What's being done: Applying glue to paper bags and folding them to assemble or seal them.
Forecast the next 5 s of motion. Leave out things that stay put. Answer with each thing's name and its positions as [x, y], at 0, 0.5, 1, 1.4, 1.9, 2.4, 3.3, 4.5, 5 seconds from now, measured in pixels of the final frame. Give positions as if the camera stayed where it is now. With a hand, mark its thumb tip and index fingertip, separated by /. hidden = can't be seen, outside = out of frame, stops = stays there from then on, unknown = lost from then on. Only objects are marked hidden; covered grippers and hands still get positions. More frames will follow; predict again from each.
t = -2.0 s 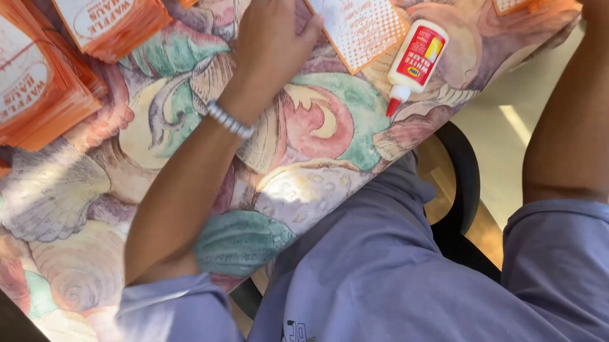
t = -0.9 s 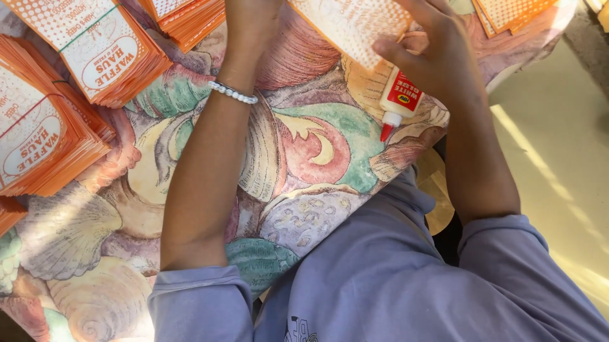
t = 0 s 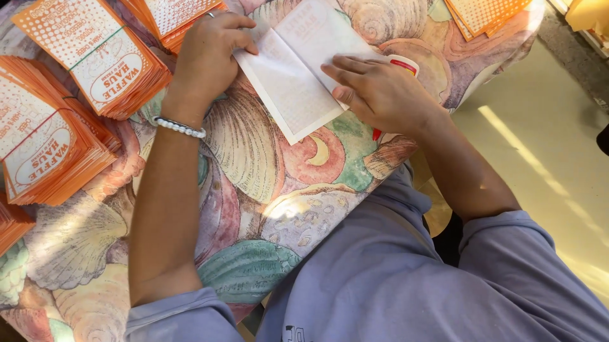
orange and white paper bag: [304, 68] [318, 59] [310, 71] [312, 77] [322, 82] [317, 84] [319, 92] [326, 93] [326, 95]
white glue bottle with red tip: [400, 72] [400, 72] [400, 72] [400, 72] [436, 86] [308, 118] [322, 114] [295, 135] [290, 139]
left hand: [231, 50]/[257, 53] [267, 32]/[306, 22] [316, 97]/[318, 63] [310, 109]/[313, 67] [306, 139]/[314, 86] [305, 147]/[314, 88] stops
right hand: [336, 93]/[323, 67] [333, 105]/[326, 84] [339, 93]/[335, 66] [385, 83]/[434, 34] [452, 64]/[461, 68] [329, 120]/[346, 100] [352, 116]/[395, 95] [340, 126]/[360, 128] [337, 132]/[363, 121]

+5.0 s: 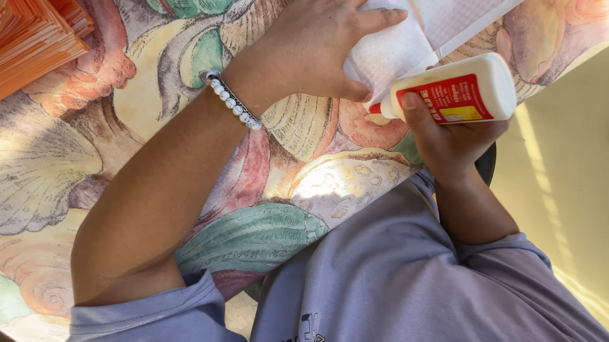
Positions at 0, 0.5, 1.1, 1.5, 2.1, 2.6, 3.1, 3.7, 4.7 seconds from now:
orange and white paper bag: [419, 28] [416, 29] [414, 33] [414, 26] [414, 33] [385, 49] [389, 52] [397, 60] [401, 65]
white glue bottle with red tip: [449, 93] [459, 89] [521, 45] [530, 40] [488, 79] [568, 61] [581, 76] [480, 101] [507, 91]
left hand: [368, 98]/[397, 10] [368, 96]/[398, 10] [364, 95]/[397, 12] [366, 98]/[397, 10] [366, 100]/[397, 9] [383, 93]/[389, 23] [408, 70]/[420, 9] [389, 120]/[410, 69] [382, 122]/[404, 70]
right hand: [416, 87]/[458, 80] [427, 79]/[456, 81] [490, 34]/[509, 56] [498, 30]/[524, 63] [450, 73]/[501, 47] [569, 46]/[569, 49] [572, 65]/[589, 64] [439, 94]/[468, 90] [464, 81]/[481, 93]

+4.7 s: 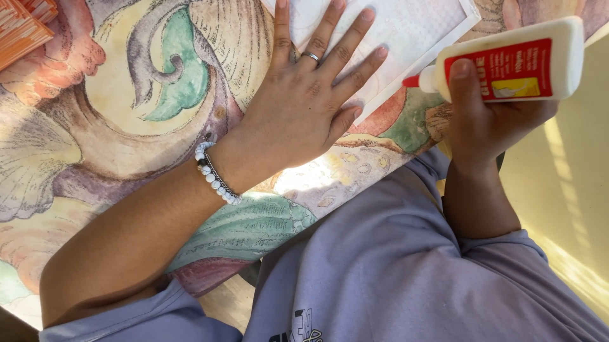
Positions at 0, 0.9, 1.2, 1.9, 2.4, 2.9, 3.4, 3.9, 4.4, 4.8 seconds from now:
orange and white paper bag: [385, 40] [390, 39] [390, 40] [385, 35] [385, 32] [384, 32] [365, 1] [378, 5] [402, 55] [338, 129]
white glue bottle with red tip: [504, 66] [540, 38] [511, 55] [560, 18] [557, 22] [580, 11] outside outside stops
left hand: [365, 105]/[389, 46] [365, 107]/[388, 46] [365, 106]/[389, 46] [364, 107]/[387, 47] [363, 109]/[386, 47] [364, 109]/[388, 48] [354, 105]/[387, 65] [338, 106]/[380, 91] [340, 137]/[348, 136] [326, 19]/[363, 99]
right hand: [458, 57]/[479, 70] [509, 24]/[524, 55] [479, 39]/[504, 35] outside/[546, 28] [535, 6]/[548, 35] outside/[565, 16] outside outside outside [383, 49]/[388, 42]

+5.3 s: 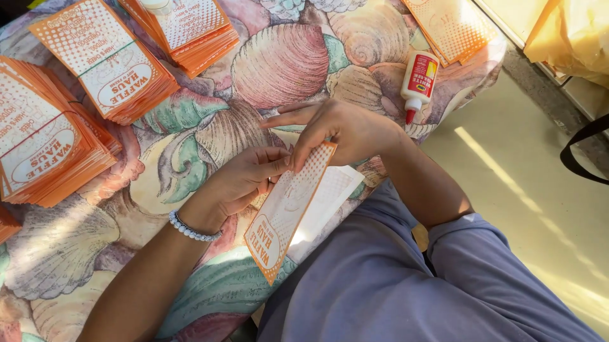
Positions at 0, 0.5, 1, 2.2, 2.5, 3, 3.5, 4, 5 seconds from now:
orange and white paper bag: [297, 207] [303, 143] [297, 154] [301, 151] [301, 150] [299, 156] [288, 144] [280, 129] [300, 134]
left hand: [294, 161]/[295, 167] [266, 142]/[265, 141] [269, 148]/[258, 132] [258, 140]/[254, 136] [258, 138]/[254, 134] [256, 143]/[254, 141] [249, 147]/[253, 140] [211, 122]/[214, 119] [244, 120]/[242, 121]
right hand: [315, 152]/[295, 169] [384, 150]/[350, 71] [307, 132]/[347, 55] [331, 110]/[391, 39] [329, 102]/[379, 38] [340, 108]/[378, 41] [297, 159]/[303, 88] [316, 153]/[331, 63] [359, 98]/[386, 57]

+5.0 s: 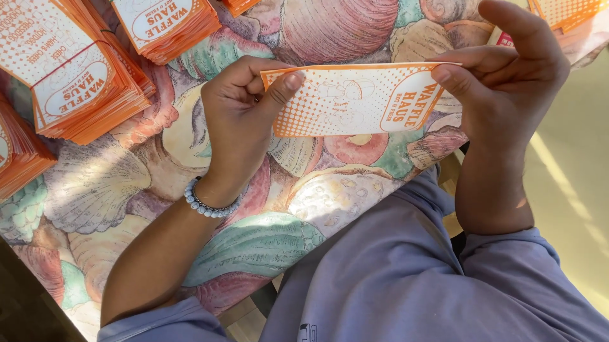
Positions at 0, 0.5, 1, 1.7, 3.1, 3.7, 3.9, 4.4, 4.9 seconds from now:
left hand: [297, 74]/[294, 75] [297, 75]/[294, 74] [297, 76]/[291, 74] [296, 77]/[291, 74] [350, 142]/[334, 97] [337, 142]/[323, 98] [338, 144]/[324, 99] [327, 138]/[321, 98] [330, 132]/[326, 95]
right hand: [434, 62]/[486, 11] [436, 51]/[476, 20] [429, 66]/[479, 2] [432, 46]/outside [362, 88]/[345, 79] [397, 60]/[388, 61] [423, 55]/[406, 50] [391, 66]/[365, 67] [353, 91]/[328, 83]

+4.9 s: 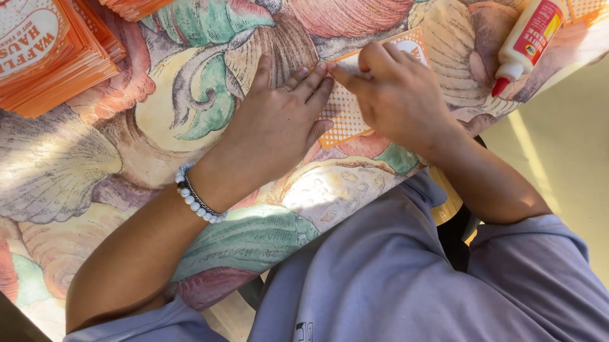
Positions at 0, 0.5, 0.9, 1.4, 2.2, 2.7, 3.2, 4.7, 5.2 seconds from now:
orange and white paper bag: [362, 93] [398, 93] [423, 122] [540, 80] outside outside hidden hidden hidden
small stack of orange paper bags: [587, 10] [587, 10] [587, 10] [587, 10] outside outside outside outside outside
left hand: [335, 121]/[333, 77] [367, 120]/[352, 83] [404, 170]/[390, 129] [440, 115]/[436, 98] outside outside outside outside outside
right hand: [363, 74]/[336, 63] [429, 122]/[475, 59] [430, 147]/[478, 83] [562, 81]/outside outside outside outside outside outside

